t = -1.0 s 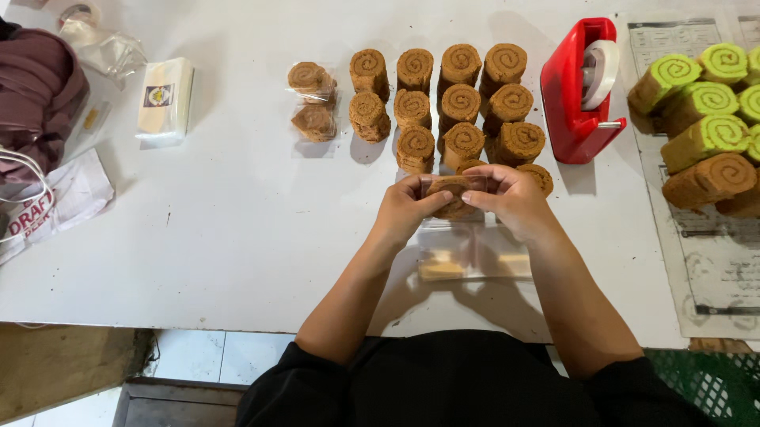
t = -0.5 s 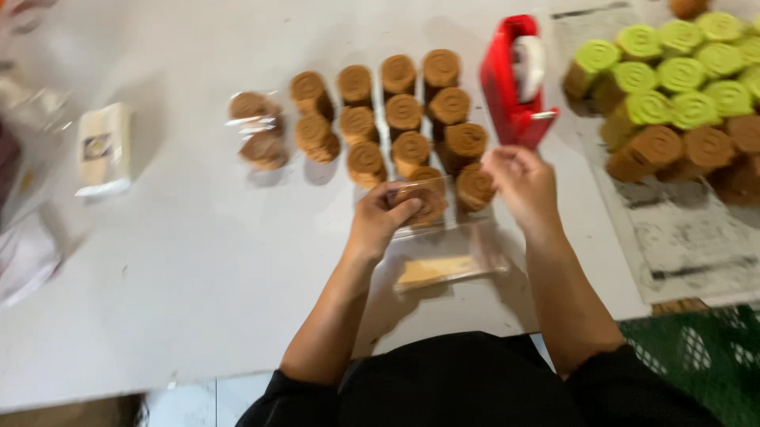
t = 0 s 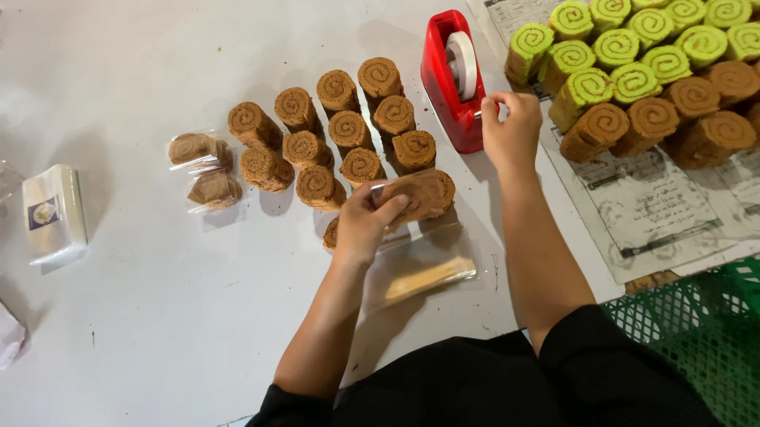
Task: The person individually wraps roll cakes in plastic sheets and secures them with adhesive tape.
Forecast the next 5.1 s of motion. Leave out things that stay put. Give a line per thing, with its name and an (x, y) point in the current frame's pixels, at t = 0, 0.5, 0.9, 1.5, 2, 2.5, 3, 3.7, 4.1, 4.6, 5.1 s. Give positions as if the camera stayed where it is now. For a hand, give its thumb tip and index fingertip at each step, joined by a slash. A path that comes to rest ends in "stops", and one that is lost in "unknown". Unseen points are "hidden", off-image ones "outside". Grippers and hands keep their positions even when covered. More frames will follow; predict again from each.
brown roll cake slice in clear plastic wrapper: (411, 199) (424, 188) (422, 191) (414, 196) (350, 243) (322, 269) (332, 266) (336, 257) (332, 253) (316, 269) (326, 263)
small piece of clear adhesive tape: hidden hidden (501, 122) (497, 130) (368, 242) (325, 263) (326, 260) hidden hidden hidden hidden
left hand: (405, 198)/(392, 183) (430, 180)/(418, 165) (421, 185)/(411, 169) (404, 197)/(393, 181) (353, 245)/(341, 226) (339, 267)/(328, 245) (347, 262)/(336, 242) (347, 259)/(334, 241) (337, 256)/(326, 237) (332, 266)/(323, 243) (329, 263)/(320, 242)
right hand: (489, 100)/(494, 96) (480, 107)/(479, 111) (491, 130)/(487, 135) (492, 131)/(496, 135) (368, 240)/(369, 231) (330, 264)/(330, 266) (335, 262)/(335, 264) (340, 243)/(349, 241) (355, 237)/(367, 236) (319, 255)/(310, 243) (322, 239)/(313, 229)

